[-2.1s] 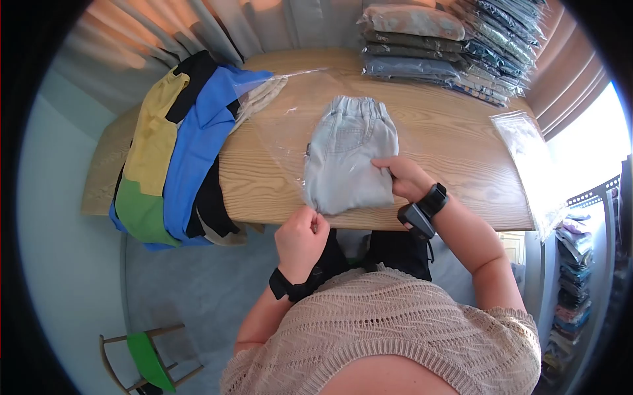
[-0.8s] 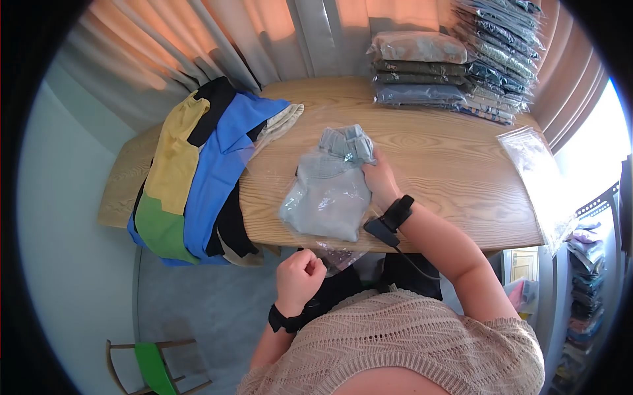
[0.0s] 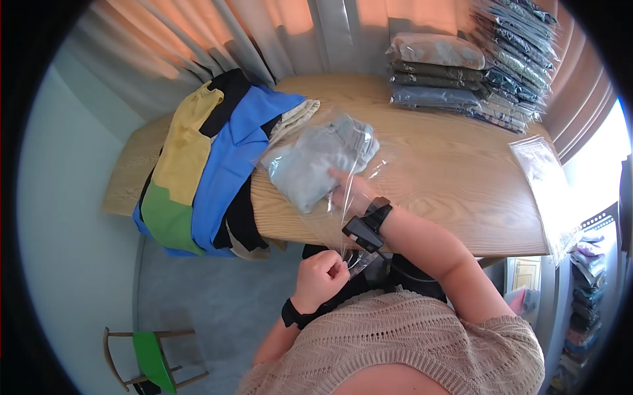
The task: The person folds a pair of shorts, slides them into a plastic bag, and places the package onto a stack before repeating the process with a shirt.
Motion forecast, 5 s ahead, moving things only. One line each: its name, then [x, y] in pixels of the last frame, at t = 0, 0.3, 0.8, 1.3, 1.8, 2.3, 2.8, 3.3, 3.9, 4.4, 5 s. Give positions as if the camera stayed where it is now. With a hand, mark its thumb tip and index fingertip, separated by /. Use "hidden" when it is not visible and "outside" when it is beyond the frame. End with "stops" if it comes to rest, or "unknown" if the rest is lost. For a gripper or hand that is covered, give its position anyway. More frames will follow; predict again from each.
light blue denim shorts: [321, 163] [314, 163] [304, 164] [300, 167] [290, 166] [290, 166] [290, 166] [290, 166] [296, 172] [372, 165] [389, 175]
clear plastic bag: [326, 183] [319, 183] [319, 189] [316, 189] [313, 193] [310, 193] [309, 190] [310, 193] [328, 209] [378, 206] [392, 215]
left hand: [343, 265]/[335, 270] [337, 265]/[329, 270] [334, 271]/[326, 276] [339, 274]/[330, 280] [335, 265]/[326, 270] [338, 277]/[327, 280] [339, 273]/[329, 278] [327, 280]/[315, 283] [260, 205]/[273, 224] [329, 194]/[321, 201] [327, 229]/[341, 212]
right hand: [333, 169]/[324, 166] [331, 164]/[322, 168] [346, 135]/[339, 148] [333, 148]/[327, 156] [324, 188]/[306, 166] [290, 210]/[276, 182] [310, 152]/[305, 131] [335, 220]/[327, 196] [358, 144]/[365, 158] [433, 186]/[435, 192] [466, 227]/[470, 200]

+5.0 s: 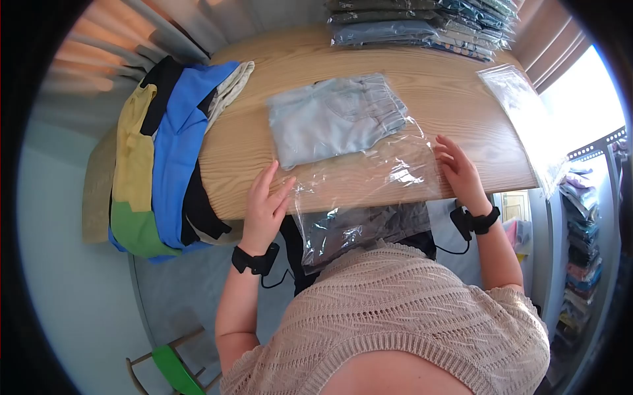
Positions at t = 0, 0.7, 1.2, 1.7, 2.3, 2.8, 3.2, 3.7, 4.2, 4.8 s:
light blue denim shorts: [335, 118] [335, 118] [337, 133] [340, 148] [342, 155] [337, 148] stops
clear plastic bag: [351, 166] [352, 174] [353, 179] [351, 182] [343, 151] [337, 146] stops
left hand: [283, 197]/[291, 176] [291, 209]/[297, 200] [283, 206]/[288, 192] [286, 212]/[286, 206] [269, 173]/[276, 199] [295, 175]/[282, 160] [328, 185]/[334, 144] [330, 184]/[335, 147] [330, 185]/[334, 148] [317, 191]/[324, 152]
right hand: [442, 166]/[441, 135] [427, 167]/[413, 153] [424, 171]/[412, 153] [427, 169]/[422, 168] [427, 152]/[426, 166] [358, 166]/[359, 138] [355, 167]/[349, 133] [354, 165]/[350, 135] [354, 166]/[350, 136] [338, 178]/[333, 151]

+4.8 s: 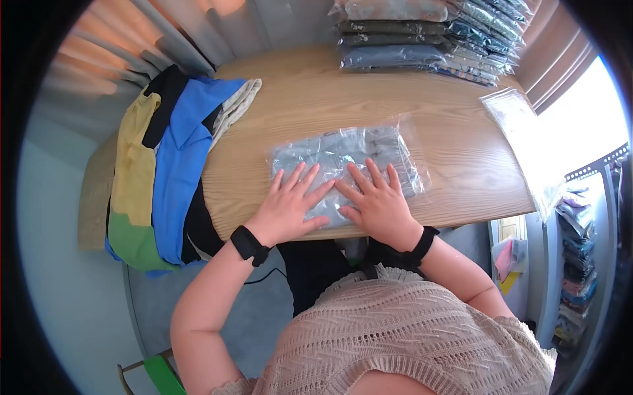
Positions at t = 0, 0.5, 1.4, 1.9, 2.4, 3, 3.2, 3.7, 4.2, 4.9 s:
light blue denim shorts: [343, 173] [343, 173] [343, 173] [343, 173] [343, 173] [343, 185] [335, 185] [343, 183] [347, 181] [372, 170]
clear plastic bag: [345, 172] [345, 172] [345, 172] [345, 172] [345, 172] [344, 182] [336, 181] [343, 183] [347, 181] [372, 170]
right hand: [345, 208]/[341, 180] [344, 206]/[341, 177] [382, 190]/[369, 167] [395, 188]/[380, 164] [409, 208]/[396, 179] [421, 211]/[411, 163] [402, 184]/[394, 157] [408, 145]/[399, 158] [418, 176]/[409, 168] [392, 179]/[380, 169]

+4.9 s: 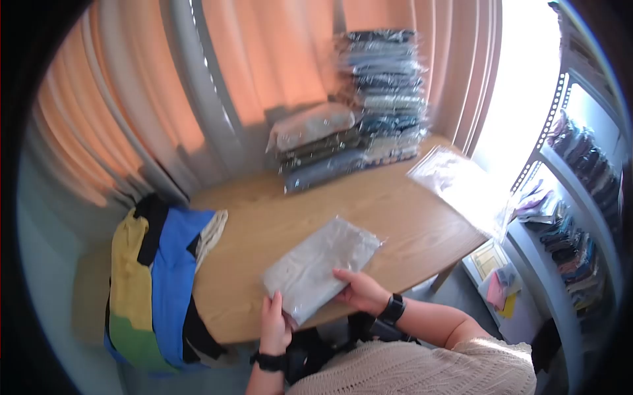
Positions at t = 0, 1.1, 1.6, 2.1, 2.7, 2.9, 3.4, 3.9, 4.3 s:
light blue denim shorts: [320, 269] hidden hidden [368, 32] stops
clear plastic bag: [320, 269] hidden hidden [368, 32] stops
yellow and green garment: [131, 291] [131, 291] [131, 291] [131, 291] [131, 291] [131, 291] [128, 292] [200, 288] [214, 287]

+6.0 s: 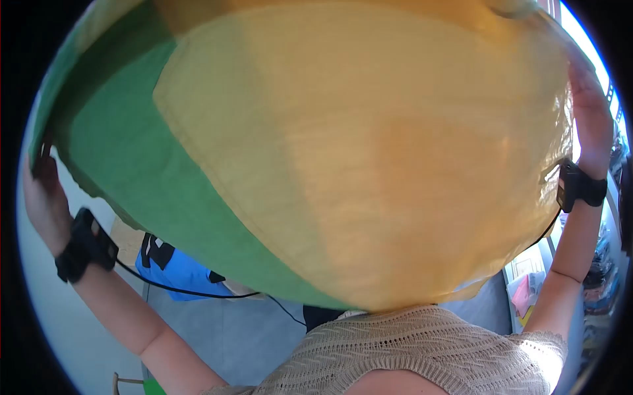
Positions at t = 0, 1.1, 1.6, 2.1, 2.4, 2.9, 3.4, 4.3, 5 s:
yellow and green garment: [307, 148] [377, 210] [374, 210] [374, 210] [373, 209] [373, 220] [374, 205] [366, 209] [377, 213]
right hand: [588, 79]/[573, 48] [444, 141]/[443, 133] [427, 132]/[419, 128] [505, 223]/[505, 220] [492, 205]/[499, 207] [492, 207]/[492, 213] stops

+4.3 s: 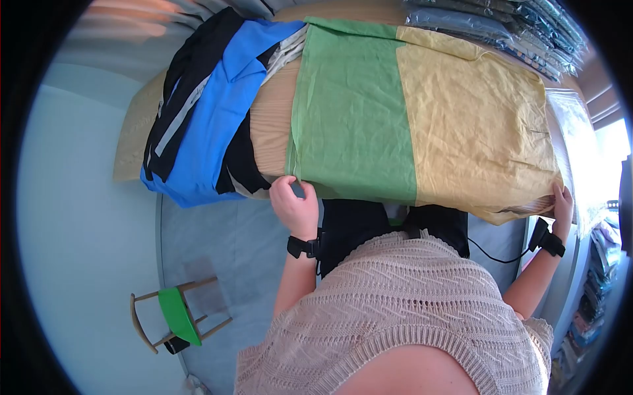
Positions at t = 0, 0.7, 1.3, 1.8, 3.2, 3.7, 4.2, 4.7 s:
yellow and green garment: [417, 118] [428, 126] [438, 150] [441, 115] [432, 101] [440, 122] [433, 112] [420, 113]
left hand: [299, 182]/[291, 180] [320, 204]/[319, 192] [246, 218]/[251, 203] [286, 110]/[291, 103] [329, 145]/[330, 111] [340, 193]/[338, 157] [305, 54]/[311, 46] [306, 51]/[321, 38]
right hand: [556, 183]/[552, 186] [558, 181]/[553, 190] [576, 201]/[573, 191] [566, 180]/[565, 173] [539, 167]/[539, 152] [546, 199]/[545, 181] [509, 92]/[499, 79] [488, 85]/[480, 74]

